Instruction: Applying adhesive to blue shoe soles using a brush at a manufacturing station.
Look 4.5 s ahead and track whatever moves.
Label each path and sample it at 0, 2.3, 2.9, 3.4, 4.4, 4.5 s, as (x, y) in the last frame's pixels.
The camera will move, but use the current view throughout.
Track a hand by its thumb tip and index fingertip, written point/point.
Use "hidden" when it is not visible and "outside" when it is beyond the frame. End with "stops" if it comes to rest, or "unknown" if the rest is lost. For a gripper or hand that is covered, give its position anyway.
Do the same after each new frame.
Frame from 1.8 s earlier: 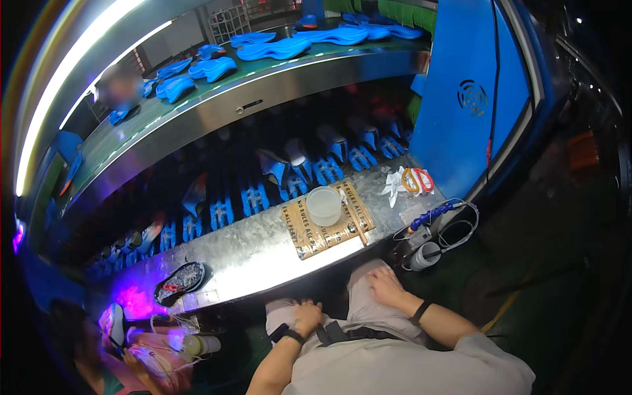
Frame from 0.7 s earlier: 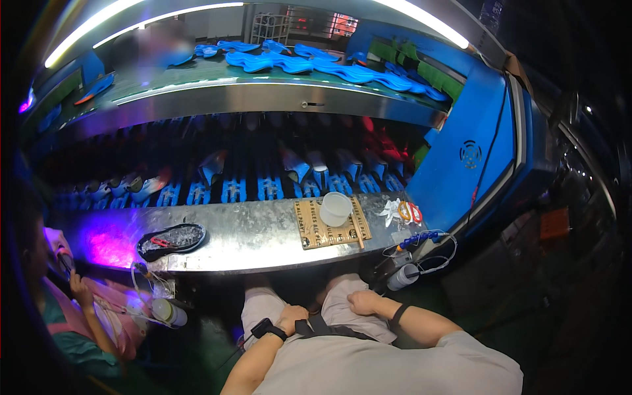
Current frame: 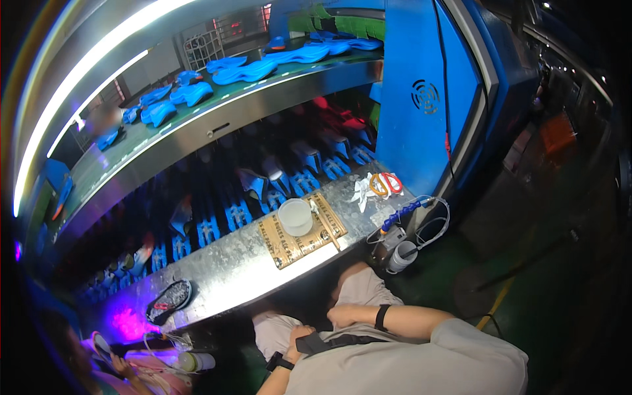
left hand: (316, 335)/(314, 335) (324, 322)/(320, 319) (326, 321)/(325, 319) (328, 325)/(324, 323) (318, 331)/(316, 330) (319, 331)/(317, 331)
right hand: (338, 327)/(338, 324) (323, 325)/(325, 324) (330, 322)/(329, 321) (326, 323)/(327, 324) (321, 330)/(322, 329) (320, 330)/(320, 329)

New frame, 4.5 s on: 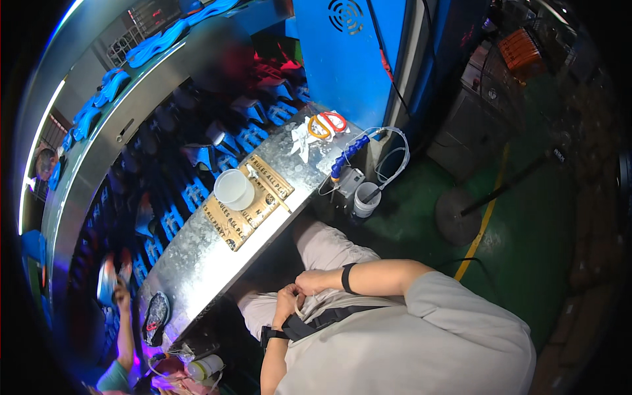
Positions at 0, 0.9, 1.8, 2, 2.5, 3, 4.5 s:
left hand: (303, 294)/(302, 294) (299, 294)/(299, 293) (298, 296)/(297, 292) (304, 293)/(303, 290) (321, 280)/(319, 282) (311, 272)/(310, 269) (291, 319)/(291, 316)
right hand: (304, 293)/(305, 292) (304, 297)/(303, 294) (300, 295)/(301, 293) (304, 290)/(307, 289) (322, 275)/(322, 275) (312, 260)/(306, 258) (310, 223)/(306, 219)

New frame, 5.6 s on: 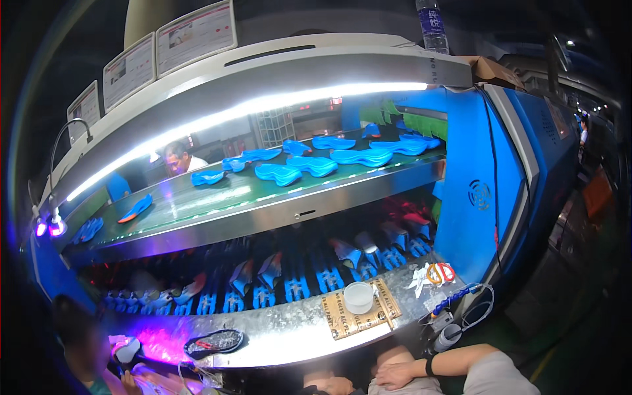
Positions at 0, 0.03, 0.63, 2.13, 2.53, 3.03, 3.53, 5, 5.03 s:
wooden-handled glue brush: (384, 307) (384, 307) (384, 307) (384, 307) (384, 307) (384, 307) (384, 307) (391, 330) (389, 332)
left hand: (351, 384)/(349, 384) (351, 384)/(349, 384) (353, 384)/(347, 387) (362, 393)/(355, 393) (357, 393)/(348, 393) outside/(347, 394) (354, 394)/(346, 393) (364, 364)/(365, 358) (365, 359)/(366, 353)
right hand: (389, 387)/(389, 384) (388, 386)/(385, 383) (380, 383)/(376, 379) (388, 383)/(384, 380) (382, 381)/(380, 379) (381, 383)/(381, 380) (380, 383)/(380, 380) (390, 332)/(386, 337) (389, 336)/(385, 341)

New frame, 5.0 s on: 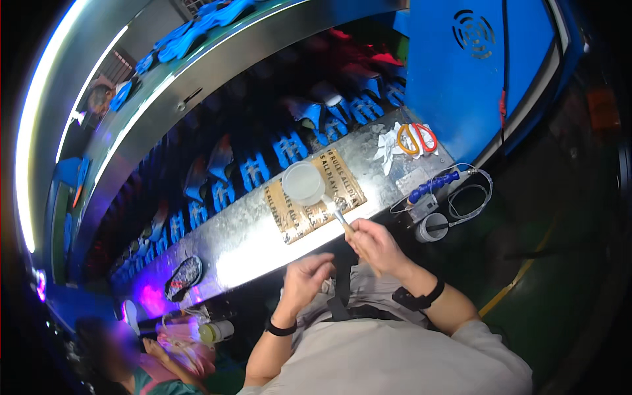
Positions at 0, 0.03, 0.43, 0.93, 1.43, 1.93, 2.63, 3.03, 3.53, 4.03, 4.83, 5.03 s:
wooden-handled glue brush: (352, 234) (349, 239) (316, 280) (306, 287) (329, 235) (358, 207) (353, 179) (326, 172) (331, 174) (315, 223) (279, 255) (284, 264)
blue shoe sole with orange patch: (81, 181) (81, 181) (81, 181) (81, 181) (80, 175) (90, 175) (91, 166) (98, 159) (182, 234) (239, 269) (237, 271) (233, 271)
left hand: (331, 270)/(332, 261) (329, 267)/(331, 257) (304, 273)/(313, 263) (290, 256)/(304, 257) (76, 185)/(71, 187) (85, 197)/(84, 194) (83, 184)/(84, 191) (94, 168)/(94, 171) (169, 245)/(178, 235) (226, 288)/(244, 266) (245, 310)/(250, 267) (240, 309)/(250, 270)
right hand: (353, 233)/(349, 240) (351, 241)/(347, 247) (325, 290)/(322, 289) (320, 289)/(296, 287) (319, 242)/(320, 220) (350, 204)/(348, 197) (335, 179)/(331, 181) (315, 181)/(318, 179) (315, 179)/(315, 174) (301, 228)/(296, 224) (266, 260)/(261, 253) (271, 271)/(266, 265)

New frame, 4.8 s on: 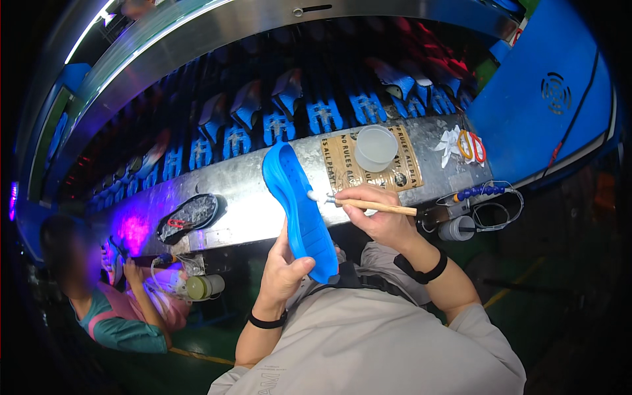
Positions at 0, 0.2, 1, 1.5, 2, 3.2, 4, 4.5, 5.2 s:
wooden-handled glue brush: (363, 204) (367, 216) (384, 231) (372, 248) (379, 242) (408, 204) (419, 165) (396, 171) (385, 171)
blue shoe sole with orange patch: (300, 212) (297, 211) (285, 201) (284, 202) (281, 201) (271, 194) (164, 4) stops
left hand: (317, 260)/(310, 212) (310, 259)/(310, 215) (306, 256)/(299, 208) (304, 252)/(294, 204) (298, 250)/(289, 203) (279, 243)/(278, 200) (178, 33)/(214, 22) (347, 260)/(355, 249) (342, 255)/(338, 248)
right hand: (346, 207)/(342, 198) (349, 220)/(344, 212) (361, 239)/(356, 231) (355, 252)/(349, 244) (358, 248)/(350, 241) (389, 200)/(384, 184) (419, 170)/(419, 156) (402, 173)/(399, 155) (405, 171)/(404, 152)

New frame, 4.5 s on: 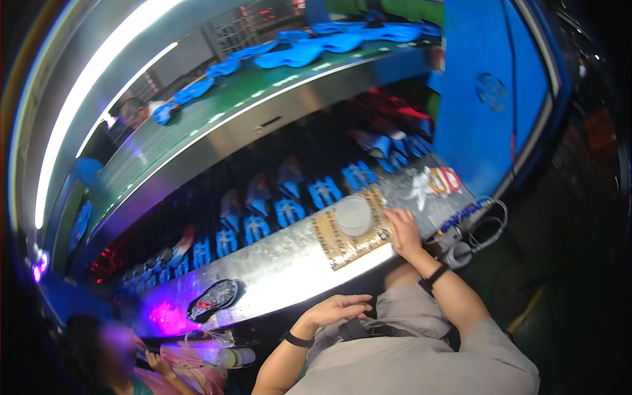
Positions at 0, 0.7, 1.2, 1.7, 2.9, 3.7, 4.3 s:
left hand: (363, 308)/(370, 299) (364, 309)/(360, 304) (353, 314)/(348, 313) (365, 321)/(361, 322) (360, 305)/(364, 305) (369, 301)/(370, 302) (371, 303)/(372, 306)
right hand: (394, 226)/(388, 211) (396, 223)/(391, 208) (380, 305)/(371, 298) (373, 319)/(368, 315) (363, 309)/(366, 308) (373, 308)/(373, 305) (376, 308)/(377, 305)

